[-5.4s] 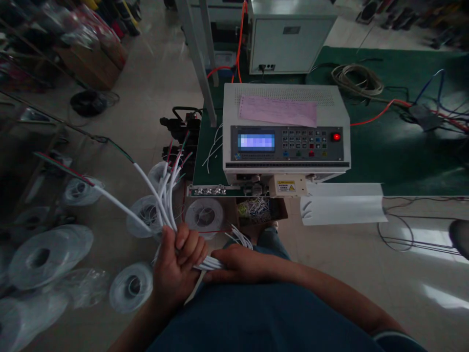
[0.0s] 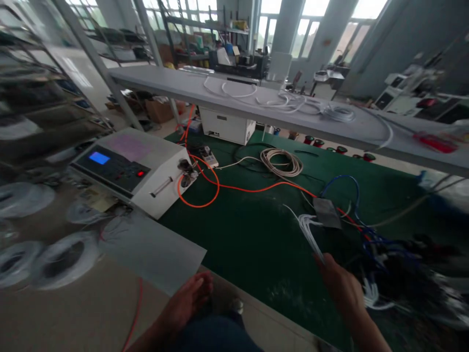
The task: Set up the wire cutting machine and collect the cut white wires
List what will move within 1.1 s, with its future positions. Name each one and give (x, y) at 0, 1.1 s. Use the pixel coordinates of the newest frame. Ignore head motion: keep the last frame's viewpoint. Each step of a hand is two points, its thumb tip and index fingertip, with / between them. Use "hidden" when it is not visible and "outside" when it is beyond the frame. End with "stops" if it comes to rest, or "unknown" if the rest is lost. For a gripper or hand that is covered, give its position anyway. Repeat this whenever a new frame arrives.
bundle of cut white wires: (328, 266) (302, 283)
left hand: (204, 278)/(208, 274) (179, 289)/(180, 286)
right hand: (317, 263)/(322, 267) (297, 279)/(299, 278)

